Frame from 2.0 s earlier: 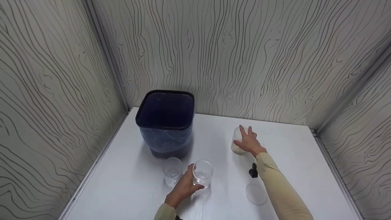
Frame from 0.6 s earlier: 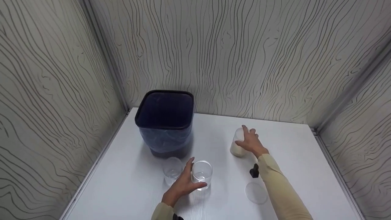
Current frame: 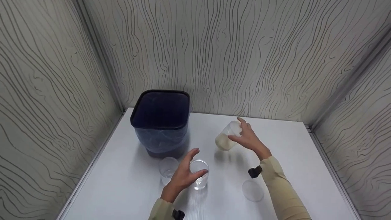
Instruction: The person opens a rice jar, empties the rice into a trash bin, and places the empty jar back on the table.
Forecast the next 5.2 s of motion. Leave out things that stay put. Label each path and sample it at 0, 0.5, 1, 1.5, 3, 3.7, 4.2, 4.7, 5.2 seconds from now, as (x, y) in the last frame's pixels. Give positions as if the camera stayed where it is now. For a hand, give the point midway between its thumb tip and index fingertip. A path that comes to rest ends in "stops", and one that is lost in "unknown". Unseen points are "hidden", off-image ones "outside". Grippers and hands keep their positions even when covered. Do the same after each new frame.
clear plastic rice jar: (229, 136) (221, 137) (217, 142) (218, 146) (217, 149) (219, 152) (220, 156) (222, 155) (223, 158)
clear round jar lid: (235, 128) (231, 129) (225, 135) (223, 139) (222, 140) (224, 145) (226, 149) (229, 148) (228, 152)
left hand: (207, 165) (210, 157) (215, 153) (219, 153) (221, 155) (223, 159) (225, 161) (226, 162) (227, 164)
right hand: (238, 132) (232, 134) (224, 140) (223, 144) (219, 140) (222, 147) (222, 150) (224, 150) (225, 156)

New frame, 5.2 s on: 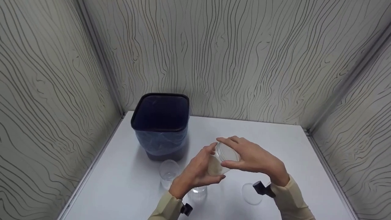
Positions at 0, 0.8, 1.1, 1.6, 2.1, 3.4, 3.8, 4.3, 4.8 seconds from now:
right hand: (224, 157) (226, 156) (228, 151) (225, 154) (225, 149) (225, 155) (225, 156) (223, 150) (224, 148)

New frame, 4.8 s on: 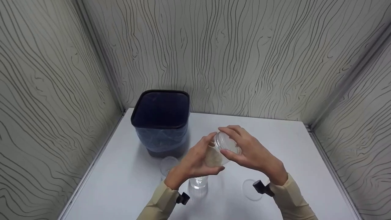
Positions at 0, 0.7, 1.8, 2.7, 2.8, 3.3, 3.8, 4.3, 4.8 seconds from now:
clear plastic rice jar: (218, 151) (209, 136) (193, 117) (166, 101) (164, 100) (156, 101) (153, 104) (150, 108) (147, 109)
clear round jar lid: (227, 144) (241, 136) (276, 151) (290, 166) (291, 168) (294, 175) (298, 182) (298, 186) (296, 186)
left hand: (225, 156) (214, 142) (196, 124) (170, 106) (169, 105) (161, 105) (157, 109) (153, 112) (150, 114)
right hand: (224, 145) (240, 141) (275, 151) (289, 165) (290, 166) (295, 175) (298, 181) (298, 186) (295, 187)

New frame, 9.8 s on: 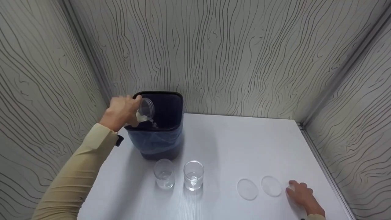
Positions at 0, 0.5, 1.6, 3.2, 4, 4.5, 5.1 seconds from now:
left hand: (142, 115) (141, 119) (142, 124) (146, 109) (146, 111) (150, 109) (150, 114)

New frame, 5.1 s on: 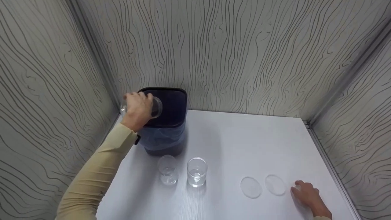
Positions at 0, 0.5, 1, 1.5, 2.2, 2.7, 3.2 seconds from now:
clear plastic rice jar: (142, 108) (153, 108) (153, 114) (150, 125) (143, 149) (142, 160) (145, 166)
left hand: (154, 110) (159, 112) (159, 118) (154, 131) (147, 155) (148, 166) (150, 172)

